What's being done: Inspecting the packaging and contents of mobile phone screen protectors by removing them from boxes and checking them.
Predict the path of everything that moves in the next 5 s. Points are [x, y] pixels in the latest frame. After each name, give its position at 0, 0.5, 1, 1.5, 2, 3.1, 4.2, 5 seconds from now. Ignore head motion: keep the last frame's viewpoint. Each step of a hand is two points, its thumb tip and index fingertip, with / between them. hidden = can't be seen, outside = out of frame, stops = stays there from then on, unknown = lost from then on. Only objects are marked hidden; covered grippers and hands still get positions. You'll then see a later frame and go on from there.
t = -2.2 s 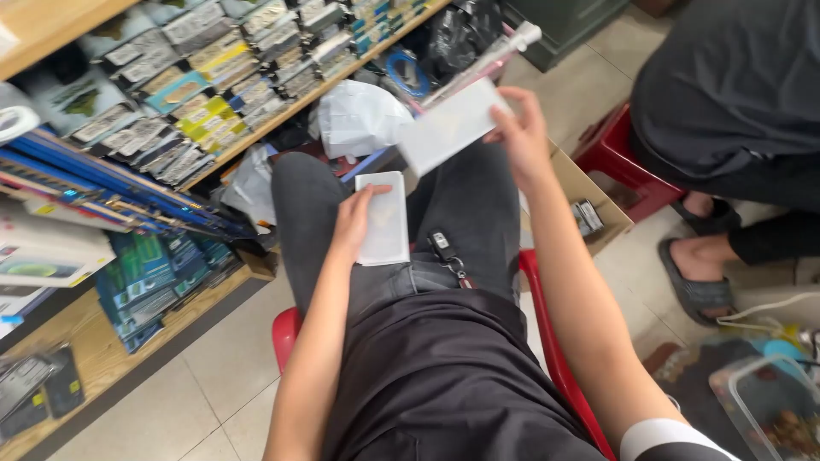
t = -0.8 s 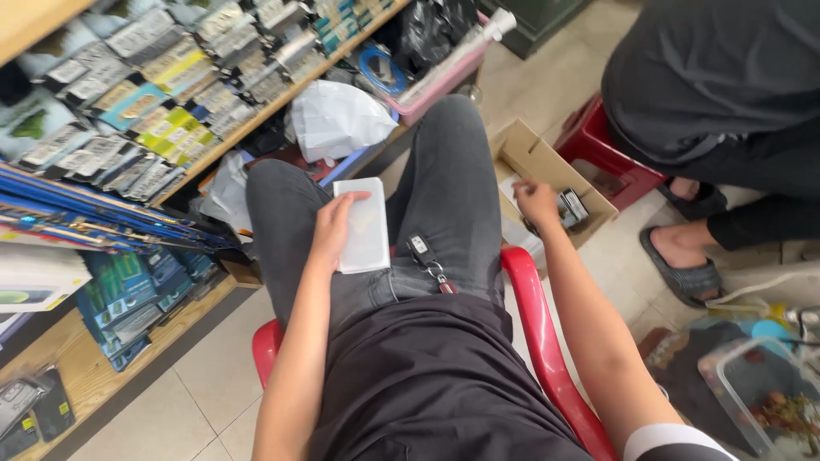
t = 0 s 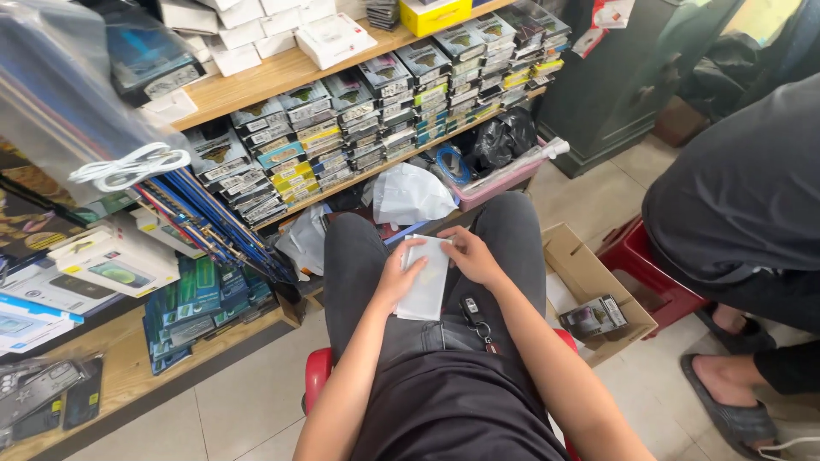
stack of white-sleeved screen protectors: [422, 284] [417, 299] [419, 287] [414, 268] [414, 291] [423, 265] [418, 225] [433, 270]
white translucent sleeve: [425, 273] [431, 265] [440, 234] [440, 220] [444, 252] [438, 241] [441, 248] [438, 263]
left hand: [426, 260]/[426, 243] [428, 254]/[433, 262] [412, 241]/[422, 243] [401, 250]/[403, 233] [395, 240]/[418, 237] [404, 246]/[385, 224] [420, 243]/[422, 231] [441, 261]/[436, 258]
right hand: [443, 243]/[439, 237] [461, 223]/[451, 229] [476, 221]/[472, 224] [453, 239]/[453, 225] [458, 223]/[454, 231] [463, 221]/[468, 220] [460, 221]/[459, 223] [465, 219]/[458, 223]

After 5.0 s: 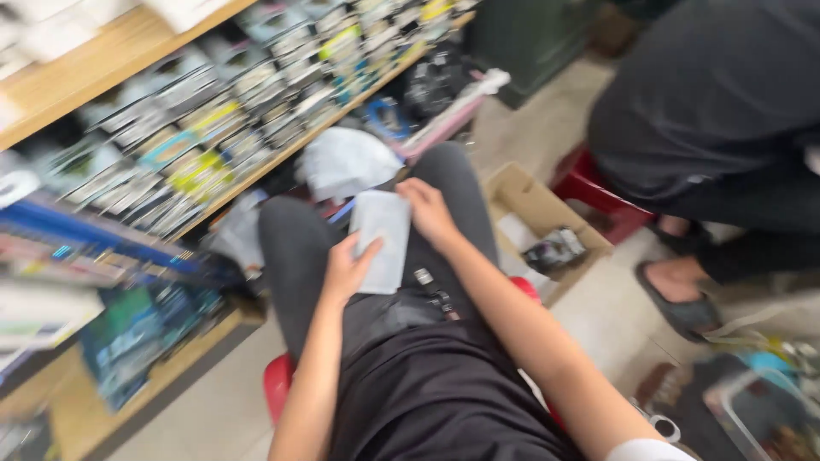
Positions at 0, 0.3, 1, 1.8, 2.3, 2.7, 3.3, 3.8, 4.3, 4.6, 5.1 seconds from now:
stack of white-sleeved screen protectors: [378, 250] [369, 251] [370, 257] [372, 272] [368, 270] [372, 271] [369, 268] [368, 267] [367, 263] [363, 260] [367, 266]
white translucent sleeve: [382, 241] [377, 244] [378, 249] [378, 262] [371, 263] [375, 262] [372, 260] [370, 258] [369, 255] [364, 253] [369, 258]
black screen protector with gold logo: hidden hidden [414, 173] [382, 204] [368, 203] [371, 203] [365, 202] [360, 200] [358, 198] [348, 195] [360, 201]
left hand: [383, 239]/[379, 235] [377, 238]/[376, 232] [379, 243]/[379, 245] [365, 235]/[377, 242] [354, 231]/[368, 233] [357, 234]/[370, 232] [351, 231]/[364, 230] [349, 231]/[363, 229] [346, 230]/[360, 231] [339, 226]/[354, 235] [348, 229]/[364, 236]
right hand: [402, 186]/[395, 192] [385, 200]/[388, 206] [432, 162]/[435, 170] [395, 186]/[396, 182] [370, 235]/[357, 204] [372, 221]/[356, 211] [365, 238]/[354, 201] [369, 226]/[355, 210] [374, 215]/[362, 185] [372, 245]/[357, 231] [372, 213]/[361, 198]

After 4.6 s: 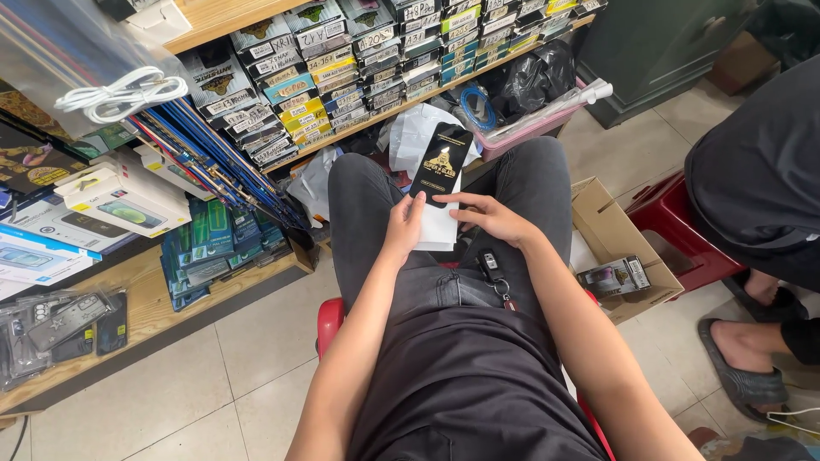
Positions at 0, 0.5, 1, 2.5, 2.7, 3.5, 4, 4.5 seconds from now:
stack of white-sleeved screen protectors: [437, 229] [440, 235] [442, 240] [445, 241] [440, 236] [441, 238] [439, 244] [447, 246]
white translucent sleeve: [439, 223] [444, 229] [447, 232] [450, 233] [444, 229] [446, 230] [443, 236] [454, 237]
black screen protector with gold logo: [441, 164] [452, 171] [460, 175] [462, 178] [452, 172] [456, 173] [456, 175] [469, 185]
left hand: [424, 191]/[434, 204] [433, 196]/[444, 207] [437, 203]/[447, 201] [440, 203]/[450, 203] [432, 197]/[442, 202] [436, 199]/[445, 208] [433, 203]/[442, 210] [451, 208]/[459, 207]
right hand: [452, 216]/[440, 200] [462, 185]/[453, 169] [457, 196]/[459, 158] [475, 176]/[490, 143] [452, 203]/[449, 168] [474, 177]/[477, 149] [444, 228]/[431, 194] [482, 167]/[496, 138]

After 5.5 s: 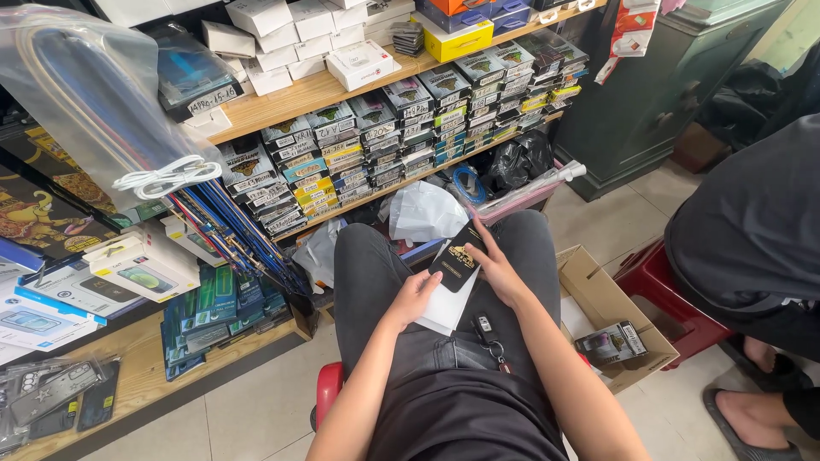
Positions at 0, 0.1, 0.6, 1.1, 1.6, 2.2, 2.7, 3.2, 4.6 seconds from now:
stack of white-sleeved screen protectors: [442, 312] [442, 309] [440, 308] [441, 304] [434, 296] [438, 303] [432, 294] [435, 298] [442, 308]
white translucent sleeve: [448, 303] [447, 302] [445, 300] [446, 297] [437, 289] [443, 295] [435, 288] [438, 291] [447, 300]
black screen protector with gold logo: [460, 256] [458, 252] [459, 247] [456, 247] [441, 237] [451, 246] [435, 236] [444, 240] [458, 253]
left hand: [443, 274]/[452, 276] [437, 273]/[447, 274] [436, 271]/[443, 269] [436, 269]/[445, 271] [422, 261]/[433, 266] [433, 267]/[441, 266] [417, 259]/[426, 270] [428, 261]/[437, 273] [440, 271]/[449, 271]
right hand: [464, 245]/[471, 216] [455, 256]/[457, 226] [445, 274]/[434, 256] [461, 245]/[465, 218] [441, 287]/[431, 270] [470, 237]/[478, 215] [445, 275]/[434, 255] [449, 260]/[438, 249] [461, 244]/[464, 219]

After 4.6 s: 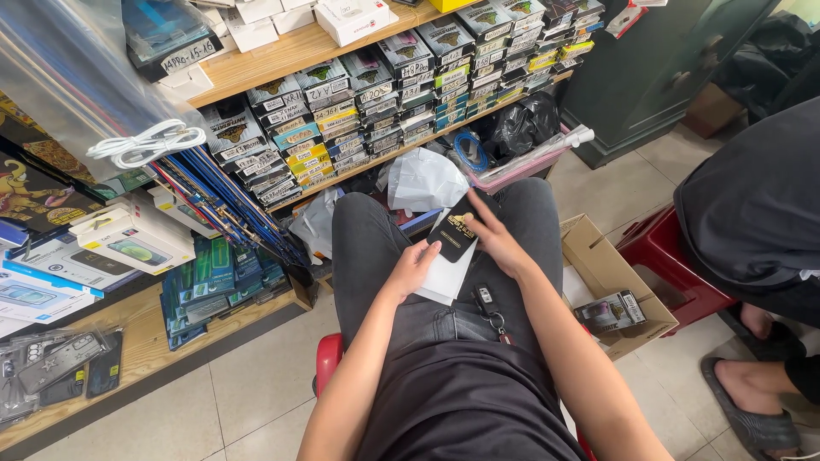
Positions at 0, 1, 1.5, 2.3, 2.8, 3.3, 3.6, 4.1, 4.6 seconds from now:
black screen protector with gold logo: [460, 224] [456, 218] [453, 214] [440, 209] [453, 215] [450, 214] [452, 216] [458, 219] [458, 219]
left hand: [441, 244]/[450, 243] [435, 241]/[444, 237] [431, 240]/[438, 236] [423, 232]/[432, 239] [434, 238]/[444, 242] [429, 242]/[437, 239] [429, 242]/[437, 240] [438, 241]/[447, 241] [438, 240]/[447, 239]
right hand: [464, 215]/[467, 188] [457, 224]/[459, 191] [453, 237]/[441, 219] [443, 267]/[429, 251] [472, 211]/[474, 188] [440, 259]/[428, 225] [448, 243]/[438, 219] [452, 240]/[450, 203] [455, 227]/[451, 204]

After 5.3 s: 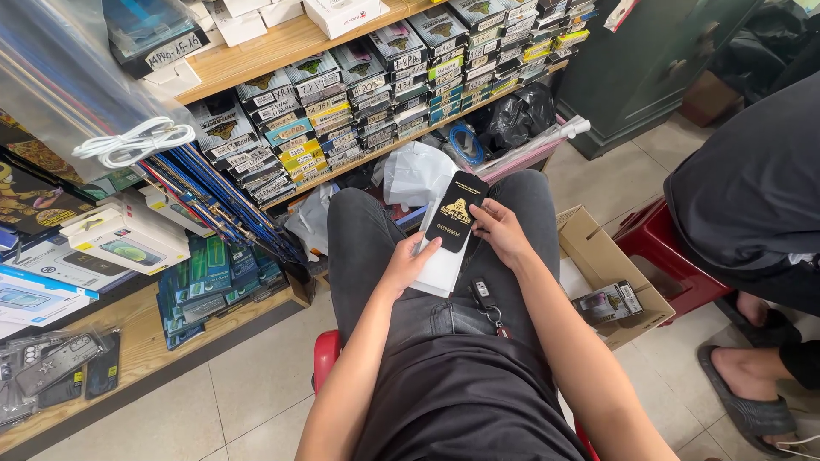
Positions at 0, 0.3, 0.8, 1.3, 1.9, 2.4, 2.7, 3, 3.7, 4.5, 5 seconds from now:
stack of white-sleeved screen protectors: [437, 271] [436, 271] [433, 264] [433, 265] [432, 266] [435, 262] [435, 262] [433, 253] [441, 246] stops
white translucent sleeve: [442, 264] [441, 263] [435, 261] [437, 263] [437, 265] [441, 259] [440, 258] [437, 255] [564, 184] [557, 278] [562, 304]
black screen protector with gold logo: [457, 211] [460, 207] [460, 212] [469, 192] [452, 212] [459, 206] [453, 211] hidden hidden hidden hidden
left hand: [446, 239]/[448, 242] [437, 229]/[448, 238] [426, 229]/[436, 239] [433, 232]/[439, 242] [439, 232]/[446, 239] [441, 236]/[446, 245] [440, 233]/[444, 241] [436, 232]/[439, 235] stops
right hand: [470, 208]/[468, 208] [473, 205]/[468, 201] [473, 205]/[477, 209] [482, 197]/[484, 187] [464, 212]/[462, 217] [470, 211]/[478, 182] [470, 210]/[467, 196] [460, 216]/[453, 213] [610, 193]/[616, 184] [574, 288]/[567, 282] [561, 314]/[556, 312]

